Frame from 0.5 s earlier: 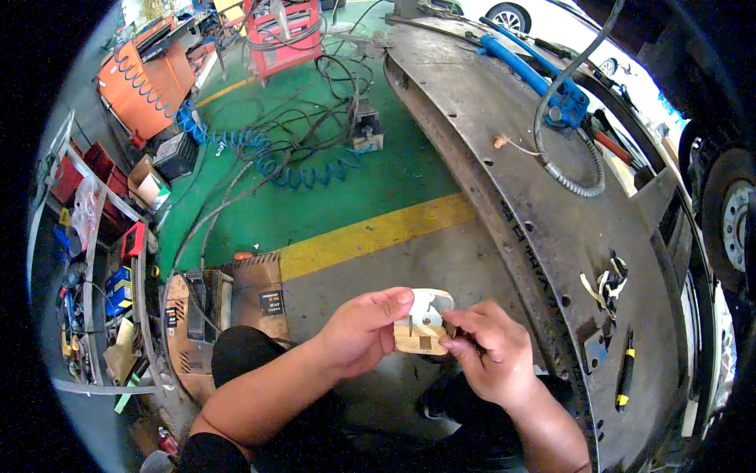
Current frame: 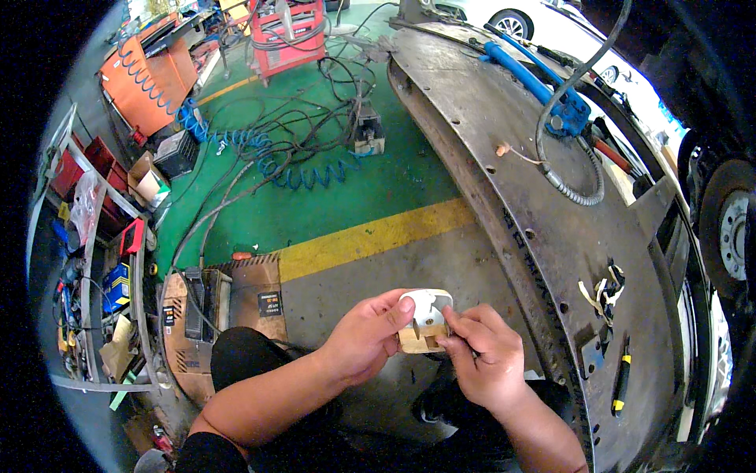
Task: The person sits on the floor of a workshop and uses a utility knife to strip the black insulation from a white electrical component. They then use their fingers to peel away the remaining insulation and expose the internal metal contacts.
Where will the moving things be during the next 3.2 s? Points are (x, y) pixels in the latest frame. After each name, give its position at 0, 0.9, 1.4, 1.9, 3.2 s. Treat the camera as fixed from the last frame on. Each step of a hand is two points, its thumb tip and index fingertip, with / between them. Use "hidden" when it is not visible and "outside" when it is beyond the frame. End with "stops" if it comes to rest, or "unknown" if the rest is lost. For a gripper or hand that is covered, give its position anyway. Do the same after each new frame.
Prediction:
white electrical plug with black cord: (424, 320) (442, 374) (389, 277) (389, 271) (422, 334)
left hand: (405, 296)/(432, 298) (427, 399)/(464, 349) (351, 249)/(395, 253) (349, 243)/(396, 245) (388, 308)/(427, 311)
right hand: (444, 340)/(446, 311) (445, 396)/(463, 349) (472, 324)/(470, 306) (622, 274)/(623, 273) (449, 357)/(453, 339)

